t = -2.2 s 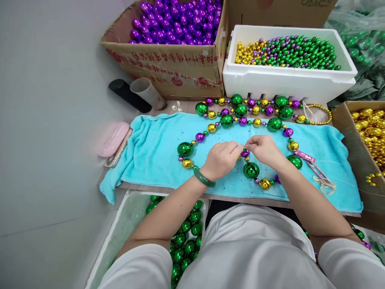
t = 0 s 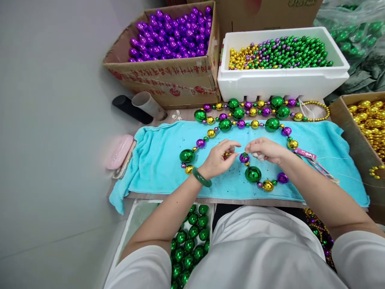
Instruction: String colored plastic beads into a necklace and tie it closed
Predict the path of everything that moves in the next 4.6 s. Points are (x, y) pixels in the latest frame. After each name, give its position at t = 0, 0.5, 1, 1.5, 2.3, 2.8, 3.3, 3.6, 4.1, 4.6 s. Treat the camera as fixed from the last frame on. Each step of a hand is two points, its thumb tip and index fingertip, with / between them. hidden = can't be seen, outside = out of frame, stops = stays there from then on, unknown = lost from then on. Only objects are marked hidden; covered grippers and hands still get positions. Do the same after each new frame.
left hand: (236, 154)/(240, 148) (234, 155)/(243, 144) (237, 155)/(242, 144) (246, 152)/(243, 155) (240, 152)/(242, 151) (242, 151)/(236, 155) (237, 152)/(242, 153) (237, 152)/(242, 151) (236, 158)/(238, 162) (236, 150)/(237, 155)
right hand: (247, 153)/(248, 153) (246, 146)/(248, 148) (246, 145)/(247, 148) (246, 151)/(245, 153) (243, 151)/(245, 153) (238, 165)/(237, 165) (241, 154)/(236, 151) (242, 157)/(242, 156) (259, 147)/(261, 147) (251, 143)/(255, 146)

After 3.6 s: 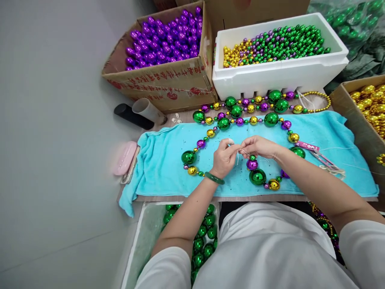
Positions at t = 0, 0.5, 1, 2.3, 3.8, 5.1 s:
left hand: (236, 149)/(242, 148) (236, 155)/(238, 159) (235, 148)/(237, 153) (248, 149)/(245, 155) (256, 160)/(257, 163) (257, 161)/(259, 163)
right hand: (241, 154)/(241, 153) (259, 143)/(260, 143) (250, 139)/(254, 142) (253, 140)/(258, 139) (248, 184)/(250, 184) (259, 165)/(258, 161)

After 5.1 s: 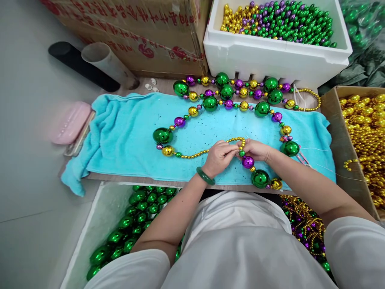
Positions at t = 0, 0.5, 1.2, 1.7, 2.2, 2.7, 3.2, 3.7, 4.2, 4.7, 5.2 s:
left hand: (239, 151)/(241, 154) (238, 151)/(239, 153) (239, 151)/(240, 155) (239, 152)/(240, 155) (230, 151)/(230, 154) (242, 139)/(242, 141) (244, 142)/(242, 136) (244, 142)/(245, 139) (240, 142)/(244, 133) (245, 143)/(248, 138) (233, 146)/(231, 149)
right hand: (240, 156)/(240, 151) (254, 149)/(253, 150) (250, 138)/(249, 137) (246, 137)/(247, 134) (246, 138)/(245, 131) (247, 138)/(248, 133) (246, 140)/(246, 139) (246, 141)/(243, 143) (247, 140)/(242, 142) (245, 141)/(244, 143) (258, 138)/(260, 142)

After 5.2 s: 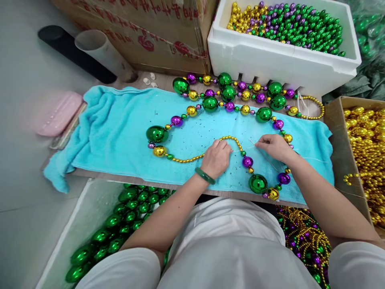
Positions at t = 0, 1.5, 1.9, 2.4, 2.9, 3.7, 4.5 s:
left hand: (231, 151)/(229, 153) (241, 145)/(241, 139) (244, 144)/(243, 146) (241, 145)/(241, 144) (239, 143)/(246, 140) (235, 144)/(246, 139) (232, 145)/(244, 137)
right hand: (257, 144)/(259, 148) (248, 137)/(251, 140) (244, 136)/(239, 136) (243, 149)/(240, 151) (242, 141)/(236, 140) (236, 147)/(238, 146) (236, 148)/(235, 147)

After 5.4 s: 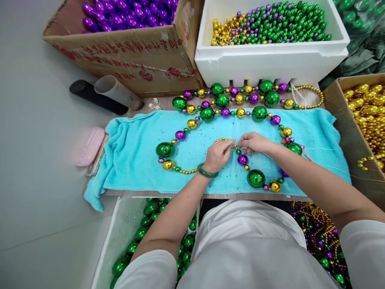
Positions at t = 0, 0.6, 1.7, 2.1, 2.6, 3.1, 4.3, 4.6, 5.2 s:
left hand: (232, 146)/(236, 141) (234, 147)/(236, 137) (234, 147)/(234, 135) (235, 147)/(234, 134) (233, 148)/(235, 136) (233, 148)/(236, 136) (234, 148)/(237, 147) (235, 147)/(239, 146) (230, 148)/(228, 148)

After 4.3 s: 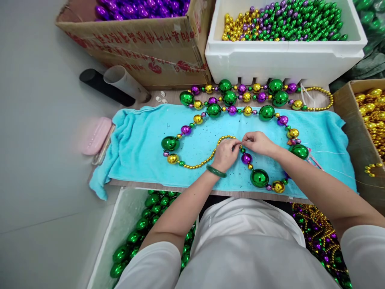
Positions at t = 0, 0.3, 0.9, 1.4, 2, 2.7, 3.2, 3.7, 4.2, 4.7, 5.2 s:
green, purple and gold bead necklace: (235, 142) (235, 142) (234, 142) (234, 142) (234, 142) (233, 143) (226, 144) (255, 149) (248, 132) (249, 115) hidden
left hand: (238, 145)/(242, 145) (240, 144)/(243, 144) (235, 146)/(233, 145) (230, 153)/(229, 157) (232, 142)/(231, 147) (233, 133)/(233, 140) (246, 143)/(249, 139) (236, 117)/(235, 117) unknown
right hand: (243, 144)/(242, 145) (244, 145)/(240, 144) (248, 144)/(246, 146) (261, 141)/(261, 143) (251, 134)/(253, 133) (241, 143)/(243, 141) (243, 120)/(250, 125) (310, 56)/(298, 43) (264, 109)/(271, 77) (250, 124)/(251, 88) (269, 99)/(249, 49)

